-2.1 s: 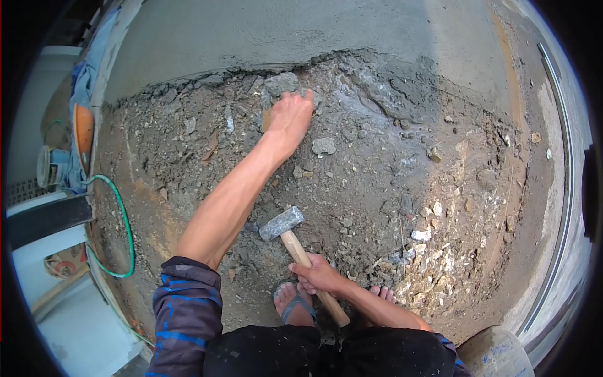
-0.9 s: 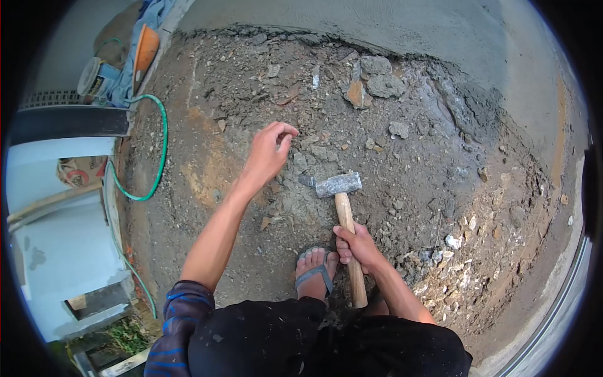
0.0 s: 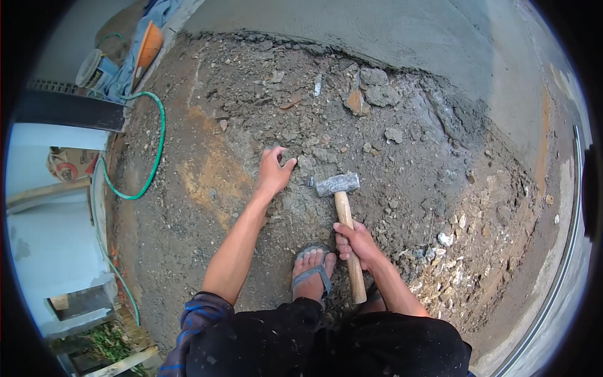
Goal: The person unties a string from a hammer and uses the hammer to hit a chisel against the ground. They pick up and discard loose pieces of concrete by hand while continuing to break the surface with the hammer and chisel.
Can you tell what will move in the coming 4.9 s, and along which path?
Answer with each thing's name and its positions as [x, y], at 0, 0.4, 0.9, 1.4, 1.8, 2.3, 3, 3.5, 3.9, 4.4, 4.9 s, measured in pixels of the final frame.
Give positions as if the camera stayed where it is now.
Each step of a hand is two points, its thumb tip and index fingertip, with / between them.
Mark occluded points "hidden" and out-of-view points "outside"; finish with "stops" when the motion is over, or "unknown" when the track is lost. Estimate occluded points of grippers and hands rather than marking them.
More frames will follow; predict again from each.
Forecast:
angular gray concrete piece: [285, 156] [316, 100] [347, 82] [342, 90] stops
small gray and orange concrete piece: hidden hidden hidden [306, 164] [301, 162] [319, 78] [323, 63] stops
small tan concrete fragment: hidden hidden hidden hidden hidden hidden hidden [299, 164] [327, 71] hidden hidden
left hand: [297, 161]/[283, 151] [319, 103]/[320, 87] [345, 91]/[342, 76] [325, 98]/[333, 82] [308, 169]/[300, 154] [293, 77]/[285, 72] [301, 188]/[299, 176] [303, 145]/[305, 146] [310, 97]/[301, 86] [308, 189]/[313, 170] [304, 187]/[307, 171]

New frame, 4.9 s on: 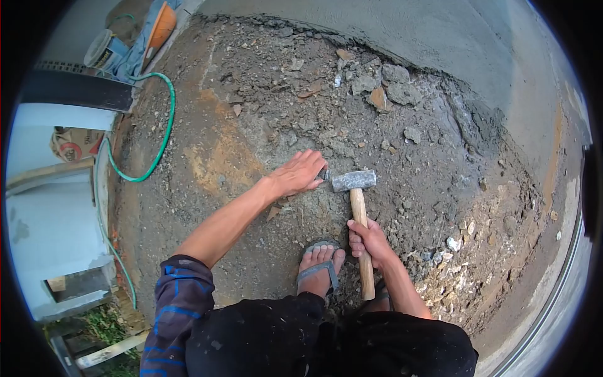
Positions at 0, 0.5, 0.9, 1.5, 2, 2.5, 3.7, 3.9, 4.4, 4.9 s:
sledge hammer with wooden handle: [359, 210] [358, 210] [374, 218] [375, 220] [376, 219] [376, 220] [406, 210] [450, 180] [482, 163] [492, 161]
short steel chisel: [324, 174] [327, 174] [297, 156] [267, 141] [266, 159] [300, 158] [347, 164] [347, 167] [341, 166] [340, 165]
left hand: [319, 179]/[323, 163] [320, 179]/[327, 164] [301, 163]/[298, 149] [270, 141]/[264, 136] [279, 156]/[271, 155] [313, 157]/[305, 155] [348, 171]/[346, 157] [343, 173]/[342, 158] [340, 173]/[338, 157] [339, 172]/[335, 154]
right hand: [349, 220]/[356, 223] [348, 219]/[355, 224] [361, 229]/[367, 234] [364, 228]/[370, 234] [365, 229]/[371, 234] [365, 228]/[371, 233] [396, 223]/[400, 230] [432, 190]/[428, 202] [450, 171]/[446, 182] [470, 161]/[467, 170]

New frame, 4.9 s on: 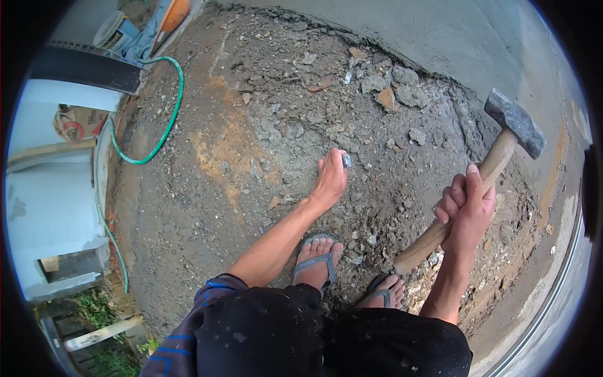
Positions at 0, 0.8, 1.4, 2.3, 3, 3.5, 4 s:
sledge hammer with wooden handle: [494, 165] [381, 192] [409, 188] [368, 197] [467, 174] [466, 176] [449, 175]
short steel chisel: [345, 160] [341, 162] [342, 161] [338, 164] [335, 168] stops
left hand: [344, 167]/[341, 149] [341, 170]/[337, 141] [339, 180]/[334, 147] [339, 180]/[336, 146] [291, 169]/[293, 149] [288, 177]/[292, 159] [288, 179]/[289, 157]
right hand: [473, 163]/[470, 171] [368, 201]/[370, 206] [393, 200]/[399, 210] [353, 204]/[359, 210] [448, 175]/[451, 192] [445, 175]/[447, 190] [426, 178]/[430, 190]

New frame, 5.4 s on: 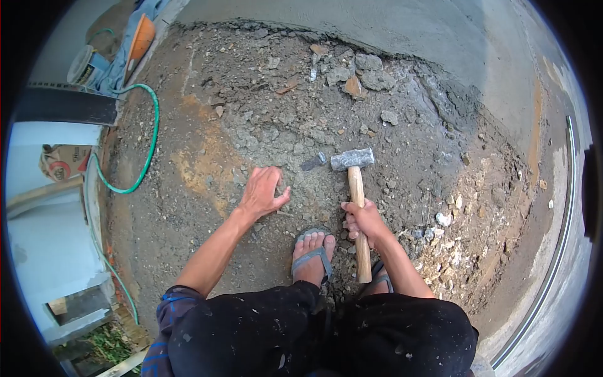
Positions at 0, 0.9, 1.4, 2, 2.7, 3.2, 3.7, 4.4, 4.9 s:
sledge hammer with wooden handle: [357, 191] [360, 191] [361, 190] [362, 191] [363, 191] [361, 192] [417, 187] [436, 125] [442, 102]
broad flat gray concrete slab: hidden [336, 115] [362, 110] [418, 98] [420, 90] [424, 90] [422, 103] stops
left hand: [286, 191]/[280, 177] [317, 127]/[326, 112] [345, 124]/[356, 102] [411, 113]/[410, 87] [412, 111]/[417, 87] [417, 106]/[419, 84] [403, 100]/[418, 89] [394, 98]/[419, 89] [392, 106]/[409, 88]
right hand: [344, 203]/[354, 206] [347, 203]/[356, 207] [349, 203]/[357, 208] [354, 204]/[357, 208] [355, 204]/[360, 209] [355, 203]/[356, 208] [416, 194]/[411, 205] [434, 125]/[434, 136] [439, 106]/[439, 119]

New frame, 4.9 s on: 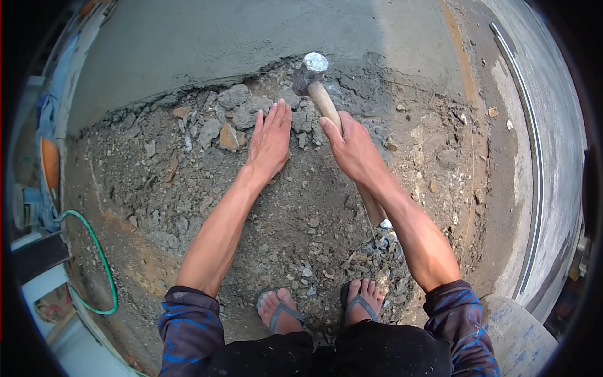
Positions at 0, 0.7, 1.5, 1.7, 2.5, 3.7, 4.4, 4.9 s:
sledge hammer with wooden handle: [327, 107] [320, 103] [305, 112] [304, 92] [270, 112] [293, 253] [292, 260] [264, 273]
short steel chisel: [232, 236] [232, 236] [232, 236] [232, 236] [232, 236] [232, 234] [180, 281] [214, 252]
left hand: [278, 135]/[287, 104] [273, 138]/[282, 104] [255, 131]/[247, 101] [253, 134]/[244, 104] [246, 145]/[232, 118] [230, 245]/[212, 230] [184, 281]/[179, 280] [208, 268]/[202, 253]
right hand: [323, 120]/[333, 128] [311, 114]/[322, 123] [302, 110]/[317, 117] [297, 102]/[309, 114] [266, 119]/[283, 126] [292, 268]/[305, 273] [291, 276]/[303, 277] [264, 287]/[278, 288]

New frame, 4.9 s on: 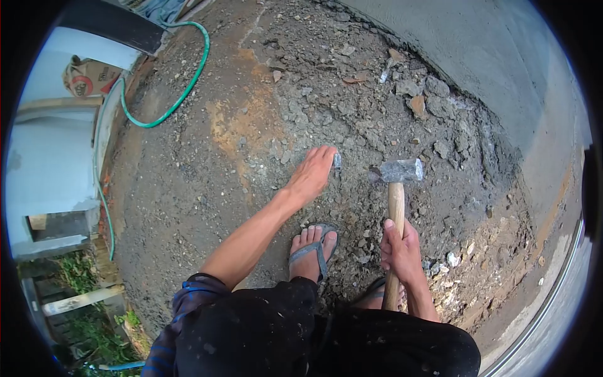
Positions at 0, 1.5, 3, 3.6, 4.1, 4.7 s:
sledge hammer with wooden handle: [396, 207] [354, 189] [469, 191] [426, 194] [514, 202] [448, 194]
short steel chisel: [336, 160] [326, 153] [322, 153] stops
left hand: [322, 166]/[333, 152] [320, 157]/[323, 150] [318, 158]/[319, 147] [317, 159]/[317, 146] unknown
right hand: [388, 217]/[389, 228] [339, 201]/[344, 207] [433, 173]/[427, 185] [392, 183]/[387, 197] [505, 170]/[489, 193] [413, 176]/[406, 190]

